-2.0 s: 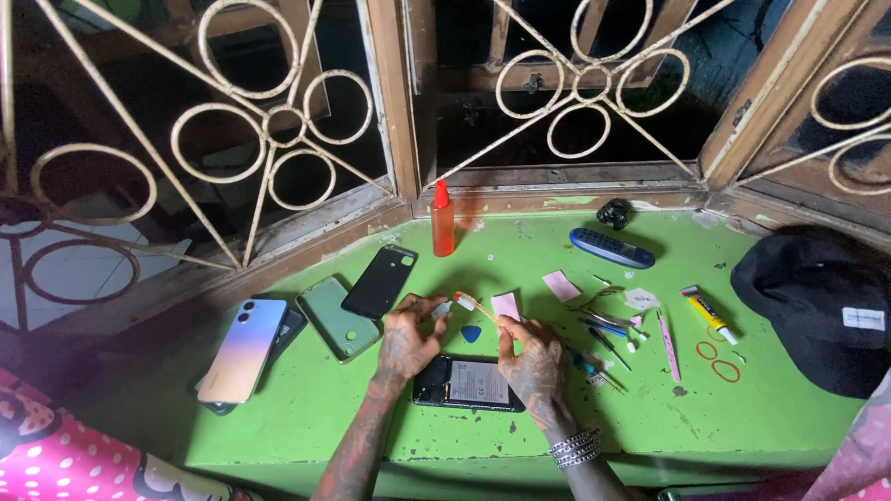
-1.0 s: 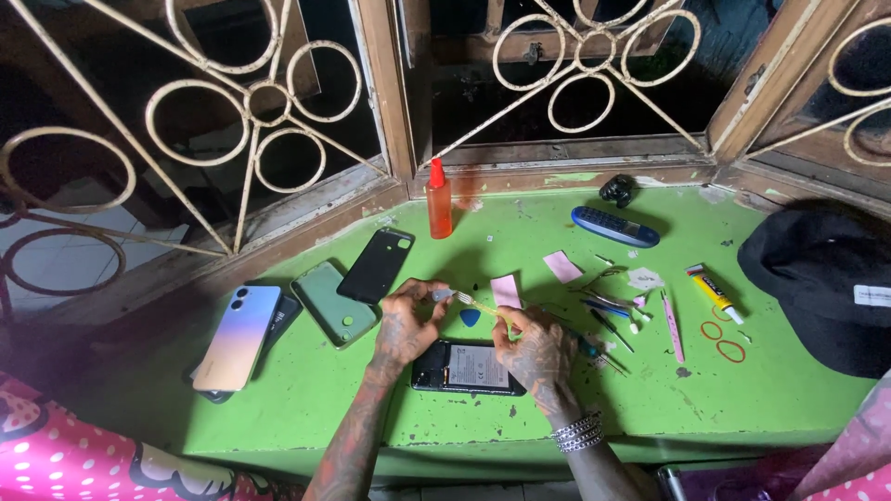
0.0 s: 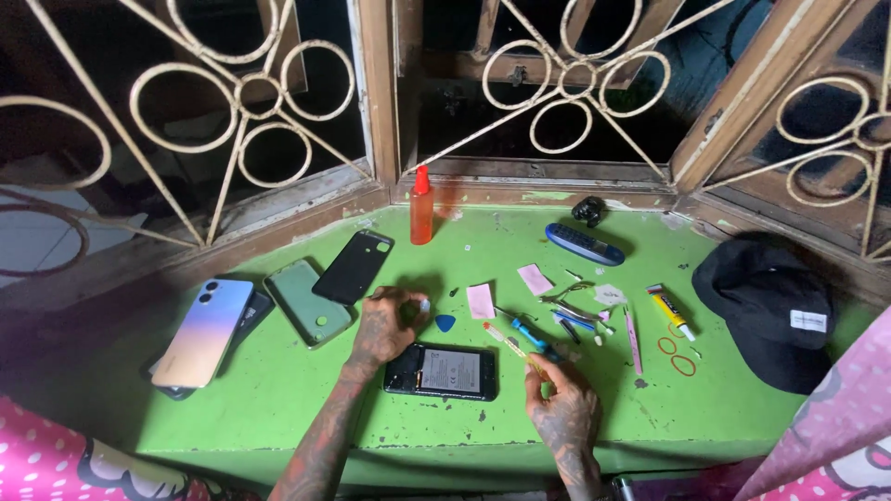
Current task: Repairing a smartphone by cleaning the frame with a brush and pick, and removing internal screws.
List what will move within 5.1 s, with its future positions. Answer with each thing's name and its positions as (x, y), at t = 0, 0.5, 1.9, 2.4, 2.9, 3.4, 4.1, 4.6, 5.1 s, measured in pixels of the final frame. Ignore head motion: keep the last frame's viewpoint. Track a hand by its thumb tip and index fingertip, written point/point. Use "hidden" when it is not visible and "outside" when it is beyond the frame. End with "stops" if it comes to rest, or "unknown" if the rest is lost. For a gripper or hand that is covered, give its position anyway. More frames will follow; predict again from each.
yellow toothbrush with orange head: (518, 351) (527, 354) (531, 367) (521, 371) (517, 365) (536, 369) (523, 391) (516, 403) (517, 423)
left hand: (421, 312)/(425, 300) (447, 363)/(445, 345) (491, 410)/(488, 378) (491, 406)/(489, 378) (488, 407)/(485, 377) (488, 404)/(487, 376) (484, 401)/(488, 376) stops
right hand: (532, 372)/(533, 358) (538, 371)/(539, 361) (545, 385)/(548, 373) (534, 388)/(537, 375) (530, 380)/(532, 368) (549, 389)/(551, 379) (532, 422)/(528, 395) (516, 434)/(517, 404) (517, 457)/(519, 431)

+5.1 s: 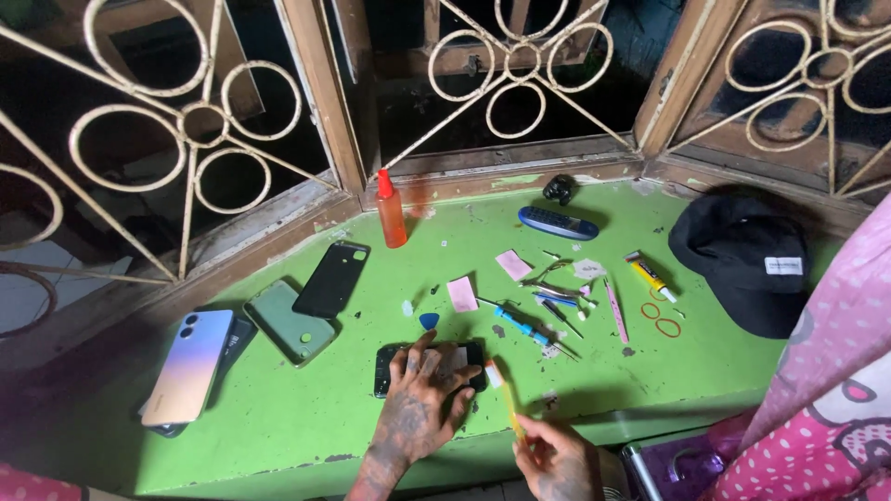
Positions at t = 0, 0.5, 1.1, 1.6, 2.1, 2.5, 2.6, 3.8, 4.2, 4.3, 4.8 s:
yellow toothbrush with orange head: (512, 411) (508, 428) (506, 427) (505, 435) (521, 418) (532, 383) (519, 374) (519, 391) (521, 415) (526, 408) (520, 416)
right hand: (517, 444)/(515, 418) (514, 463)/(515, 436) (510, 471)/(511, 439) outside/(520, 454) (544, 471)/(533, 435) (548, 414)/(546, 389) (534, 402)/(525, 377) (536, 422)/(525, 400) (550, 456)/(528, 430) (548, 446)/(533, 420) (541, 457)/(529, 432)

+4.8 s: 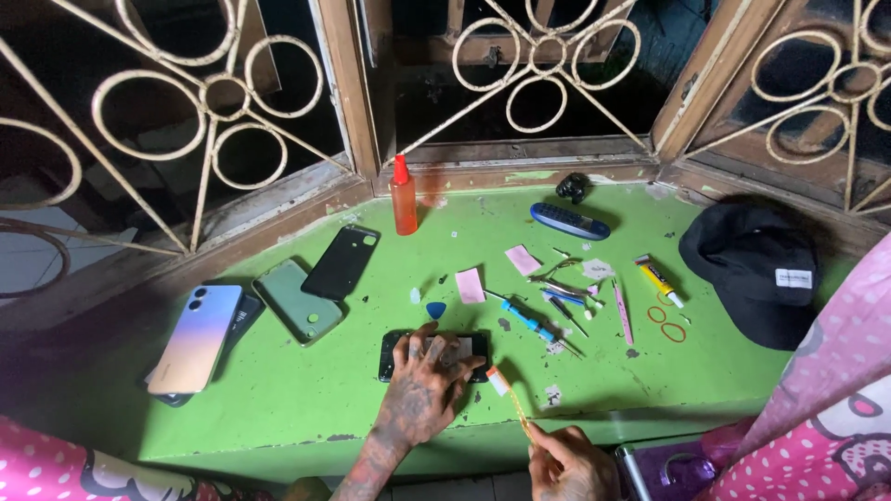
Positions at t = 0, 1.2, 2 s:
yellow toothbrush with orange head: (519, 412) (517, 358) (512, 352)
right hand: (537, 453)/(528, 428) (532, 374)/(529, 363) (527, 367)/(525, 357)

